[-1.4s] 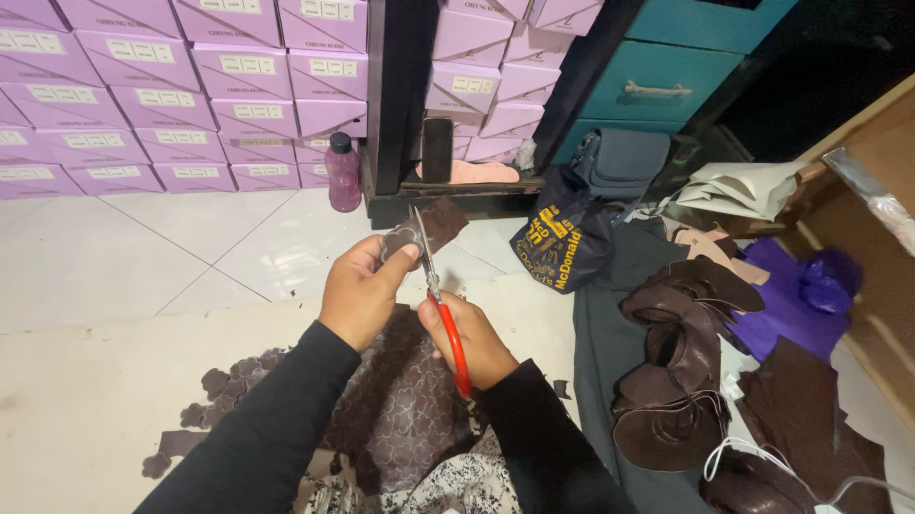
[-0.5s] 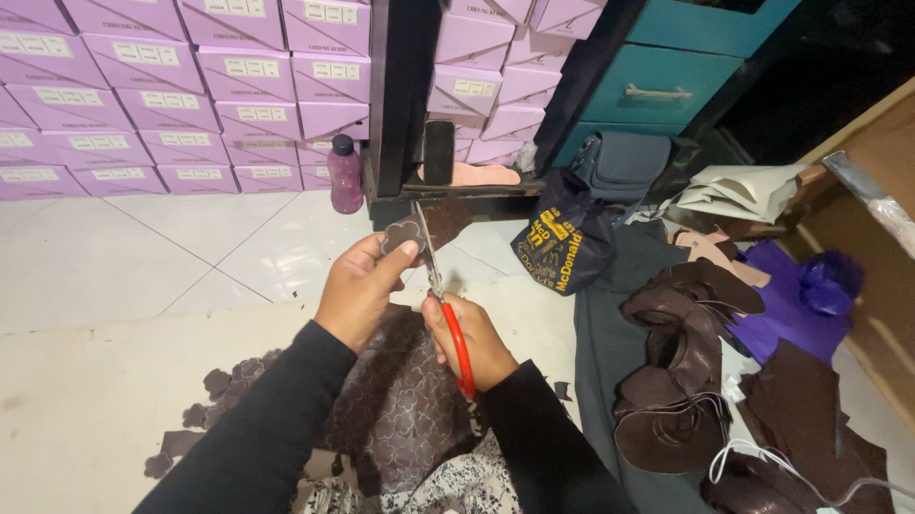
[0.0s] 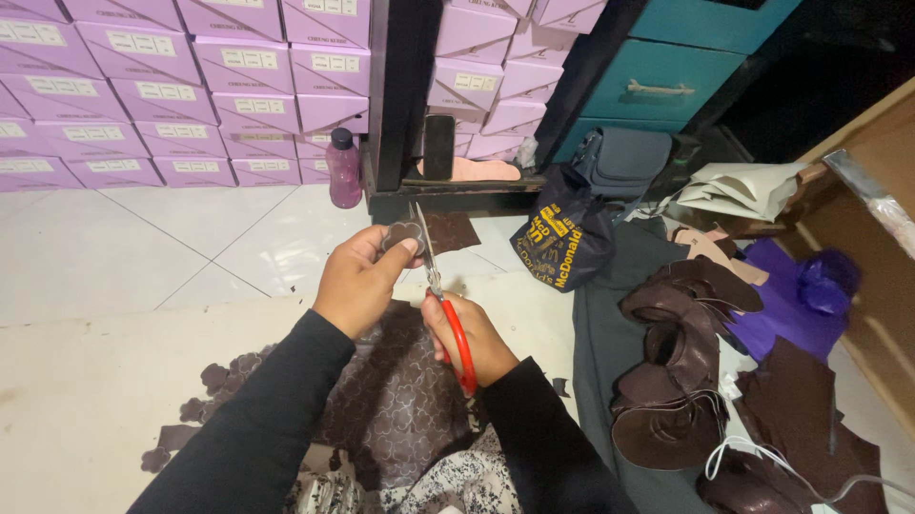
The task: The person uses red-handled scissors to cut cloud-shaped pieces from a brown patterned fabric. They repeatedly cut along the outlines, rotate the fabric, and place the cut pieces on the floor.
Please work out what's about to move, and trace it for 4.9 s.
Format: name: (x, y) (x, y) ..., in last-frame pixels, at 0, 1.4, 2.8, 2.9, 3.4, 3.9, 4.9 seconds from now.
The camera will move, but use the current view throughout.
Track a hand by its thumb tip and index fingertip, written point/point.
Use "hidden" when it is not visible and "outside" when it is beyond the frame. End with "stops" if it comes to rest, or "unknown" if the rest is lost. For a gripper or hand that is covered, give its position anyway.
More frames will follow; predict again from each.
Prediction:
small brown cloud-shaped fabric piece: (406, 238) (404, 237) (408, 250) (408, 250) (412, 250) (416, 248) (425, 247)
right hand: (428, 298)/(429, 328) (430, 300)/(426, 325) (431, 308)/(428, 334) (431, 306)/(432, 335) (430, 306)/(423, 328) (428, 301)/(408, 309) (429, 299)/(425, 321)

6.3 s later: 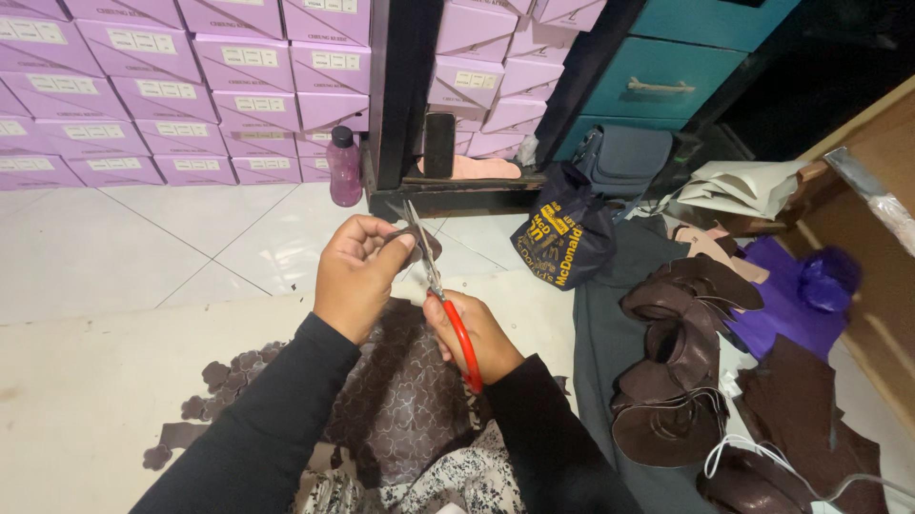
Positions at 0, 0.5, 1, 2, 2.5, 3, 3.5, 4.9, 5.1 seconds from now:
small brown cloud-shaped fabric piece: (410, 243) (403, 246) (402, 245) (395, 239) stops
left hand: (405, 241)/(395, 237) (403, 244)/(392, 240) (400, 241)/(393, 234) (405, 242)/(408, 240) (392, 234)/(397, 236) (401, 241)/(406, 243) (397, 235)/(401, 239) (410, 245)/(417, 246) (405, 245)/(413, 245)

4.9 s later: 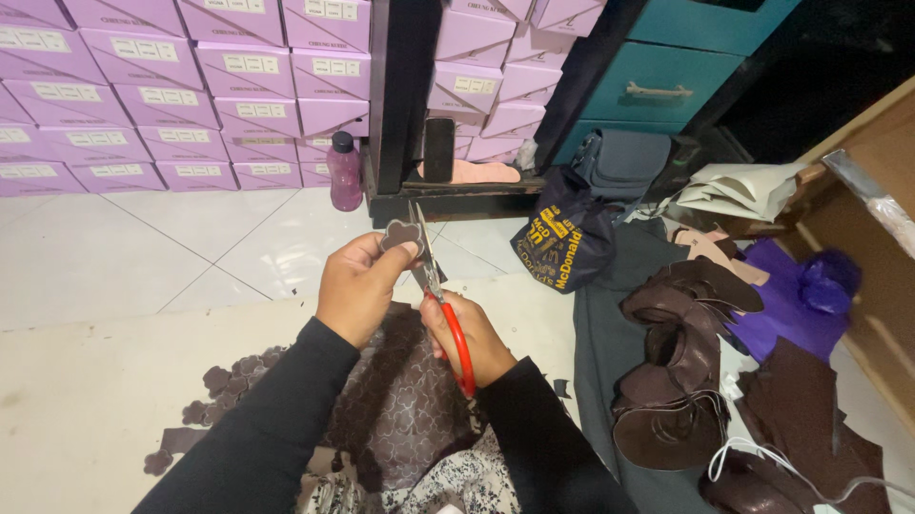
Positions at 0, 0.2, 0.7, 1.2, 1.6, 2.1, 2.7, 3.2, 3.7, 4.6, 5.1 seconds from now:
red-handled scissors: (436, 291) (436, 293) (436, 298) (439, 294) (439, 295) (443, 292) (450, 285) (485, 273) (491, 277) (522, 288) (509, 293)
small brown cloud-shaped fabric piece: (403, 238) (398, 238) (390, 241) (402, 244) (408, 255) (412, 250) (402, 241) (340, 252) hidden hidden hidden
left hand: (409, 247)/(417, 248) (405, 247)/(413, 247) (397, 252)/(403, 253) (408, 253)/(411, 250) (413, 257)/(415, 251) (419, 249)/(419, 245) (407, 250)/(410, 239) (340, 262)/(335, 240) (210, 326)/(179, 318) (369, 380)/(369, 367) (393, 346)/(403, 340)
right hand: (427, 301)/(429, 327) (426, 302)/(427, 327) (424, 309)/(433, 333) (430, 303)/(421, 320) (433, 303)/(429, 330) (431, 296)/(434, 327) (441, 289)/(439, 322) (487, 267)/(460, 300) (499, 270)/(465, 306) (525, 286)/(497, 326) (496, 292)/(488, 326)

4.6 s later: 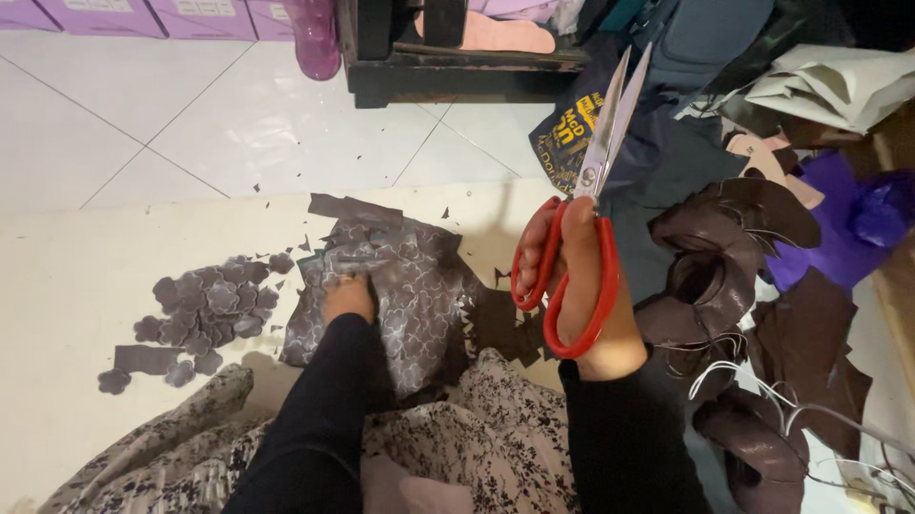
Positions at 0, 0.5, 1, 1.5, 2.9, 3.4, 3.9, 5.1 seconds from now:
red-handled scissors: (583, 204) (555, 206) (563, 178) (557, 177) (507, 199) (543, 178) (497, 196) (444, 219)
brown fabric strip with cloud outlines: (410, 240) (409, 247) (476, 188) (457, 235) (345, 157) (446, 217) (360, 207) (379, 205)
left hand: (366, 283)/(366, 268) (392, 248)/(405, 241) (430, 192)/(444, 191) (438, 234)/(428, 247) (409, 151)/(413, 156) (465, 221)/(445, 194) (392, 167)/(398, 174) (410, 149)/(416, 160)
right hand: (592, 203)/(538, 253) (539, 204)/(519, 246) (506, 181)/(523, 189) (489, 203)/(514, 201) (452, 202)/(451, 212) (479, 198)/(504, 192) (444, 217)/(452, 220) (431, 228)/(424, 263)

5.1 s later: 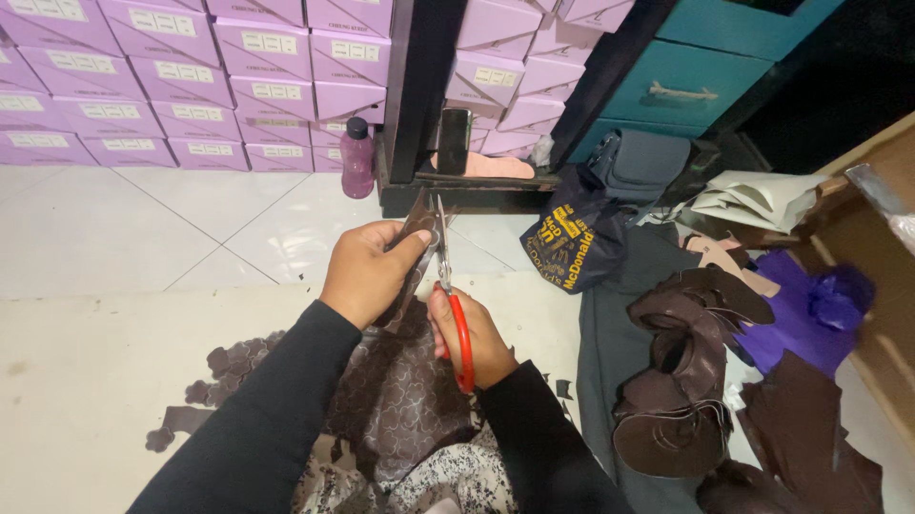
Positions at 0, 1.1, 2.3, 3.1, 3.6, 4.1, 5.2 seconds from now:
brown fabric strip with cloud outlines: (407, 260) (386, 265) (395, 271) (404, 279) (421, 289) (427, 291) (408, 282)
left hand: (425, 237)/(428, 245) (404, 244)/(413, 252) (415, 258)/(419, 264) (430, 256)/(433, 267) (436, 248)/(450, 259) (441, 245)/(455, 254) (425, 240)/(438, 251)
right hand: (437, 292)/(431, 321) (433, 307)/(440, 337) (442, 317)/(449, 341) (449, 306)/(440, 325) (452, 296)/(449, 322) stops

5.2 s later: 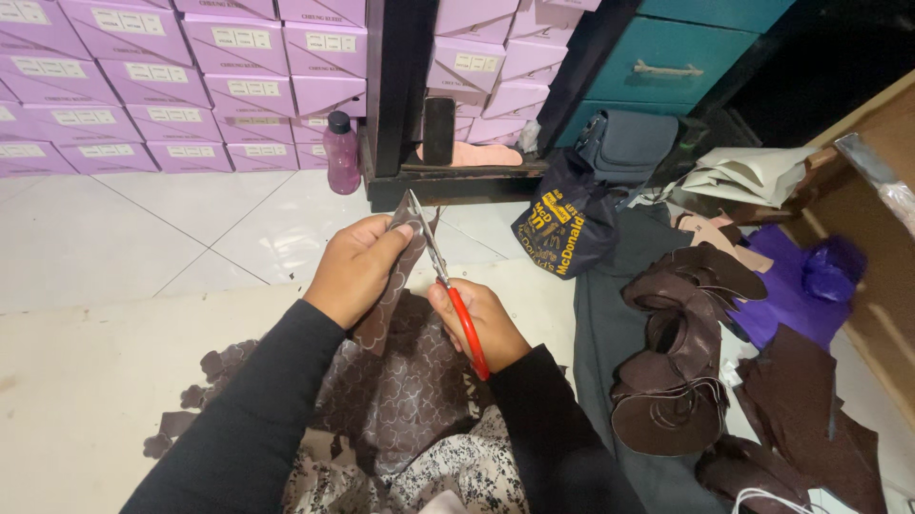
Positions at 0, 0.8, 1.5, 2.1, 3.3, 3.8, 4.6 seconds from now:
brown fabric strip with cloud outlines: (390, 274) (403, 238) (377, 239) (362, 234) (357, 210) (345, 202) (354, 183)
left hand: (406, 231)/(420, 241) (420, 238)/(462, 268) (421, 236)/(430, 242) (413, 227)/(416, 227) (410, 226)/(414, 222) (398, 227)/(402, 218) (397, 225)/(398, 215)
right hand: (435, 285)/(434, 315) (431, 284)/(421, 300) (437, 277)/(429, 307) (431, 278)/(430, 312) (430, 280)/(431, 312) (424, 283)/(420, 313) (424, 284)/(435, 320)

